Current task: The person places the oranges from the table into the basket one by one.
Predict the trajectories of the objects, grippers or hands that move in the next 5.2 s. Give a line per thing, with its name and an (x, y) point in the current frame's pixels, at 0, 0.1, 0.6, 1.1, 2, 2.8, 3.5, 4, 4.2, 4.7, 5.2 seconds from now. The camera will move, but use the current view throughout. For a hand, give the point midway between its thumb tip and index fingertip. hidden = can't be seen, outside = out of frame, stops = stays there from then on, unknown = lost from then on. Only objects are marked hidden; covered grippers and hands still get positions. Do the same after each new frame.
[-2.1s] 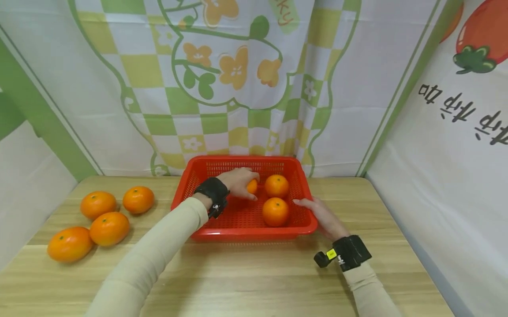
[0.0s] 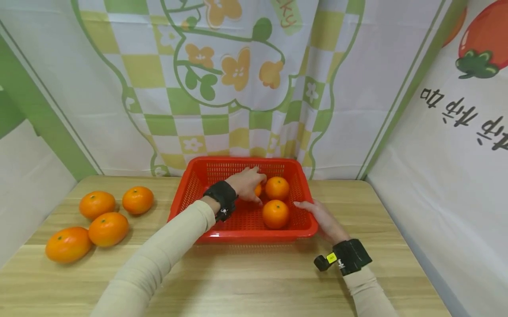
left hand: (257, 194) (256, 194) (253, 190) (248, 183) (230, 170) (209, 164) (188, 162) (174, 167) (172, 170) (164, 178) (160, 186)

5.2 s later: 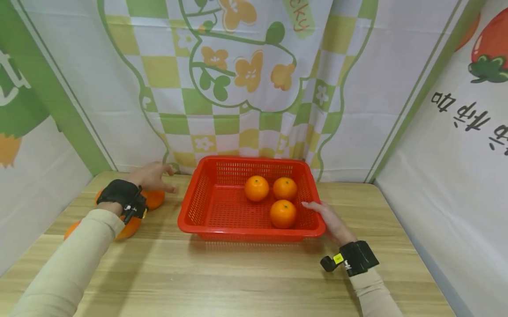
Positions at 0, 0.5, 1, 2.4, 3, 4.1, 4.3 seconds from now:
orange: (151, 196) (151, 196) (151, 197) (152, 195) (153, 194) (159, 186) (161, 183)
left hand: (172, 183) (166, 190) (165, 193) (162, 197) (164, 196) (166, 189) (170, 187)

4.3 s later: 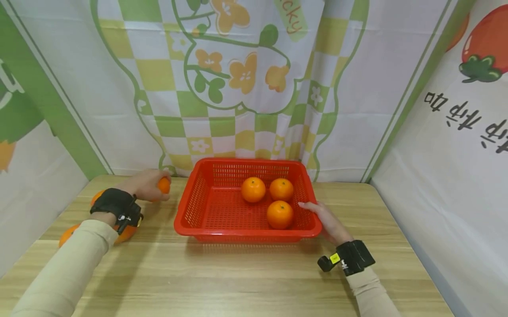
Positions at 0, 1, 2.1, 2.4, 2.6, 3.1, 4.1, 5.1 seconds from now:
orange: (157, 185) (172, 171) (202, 171) (209, 173) (216, 173) (229, 176) (243, 191) (250, 202)
left hand: (166, 189) (179, 177) (209, 176) (215, 178) (222, 179) (233, 183) (246, 198) (252, 211)

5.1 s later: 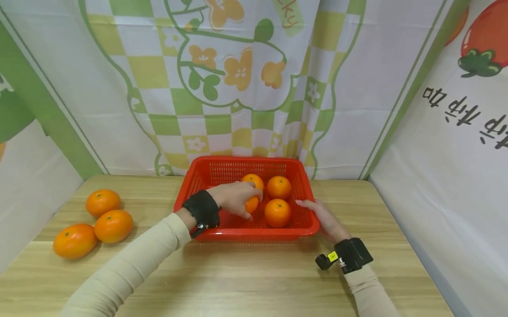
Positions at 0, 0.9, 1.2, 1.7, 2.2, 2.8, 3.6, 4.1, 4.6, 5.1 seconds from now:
orange: (247, 201) (249, 209) (249, 210) stops
left hand: (249, 210) (253, 216) (254, 215) (254, 216) (254, 217) (254, 215) (243, 203) (235, 201) (224, 193) (212, 189)

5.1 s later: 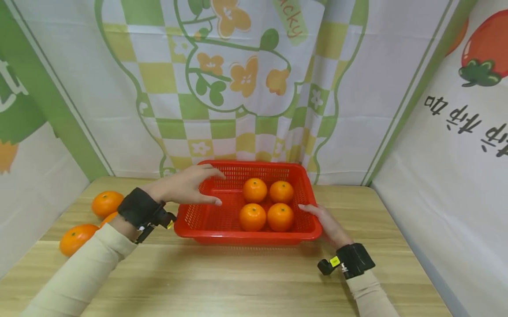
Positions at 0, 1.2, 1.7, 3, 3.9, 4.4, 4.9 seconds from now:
orange: (117, 225) (117, 225) (117, 225) (120, 226) (125, 224) (130, 223) (142, 217)
left hand: (217, 192) (176, 182) (161, 190) (131, 217) (140, 225) (145, 225) (153, 219)

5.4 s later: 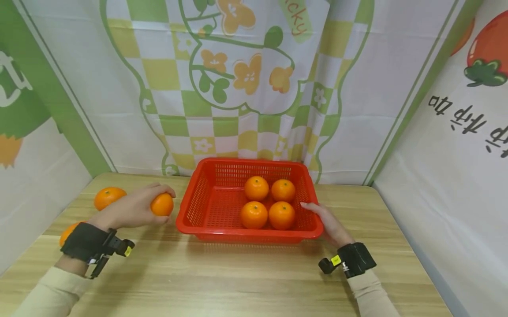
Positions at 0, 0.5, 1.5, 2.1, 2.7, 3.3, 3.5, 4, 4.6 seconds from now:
orange: (158, 203) (159, 189) (193, 183) (209, 175) (221, 175) (229, 179) (229, 181) (228, 185) (230, 188)
left hand: (168, 208) (171, 194) (201, 188) (215, 182) (226, 182) (233, 185) (234, 187) (233, 191) (235, 192)

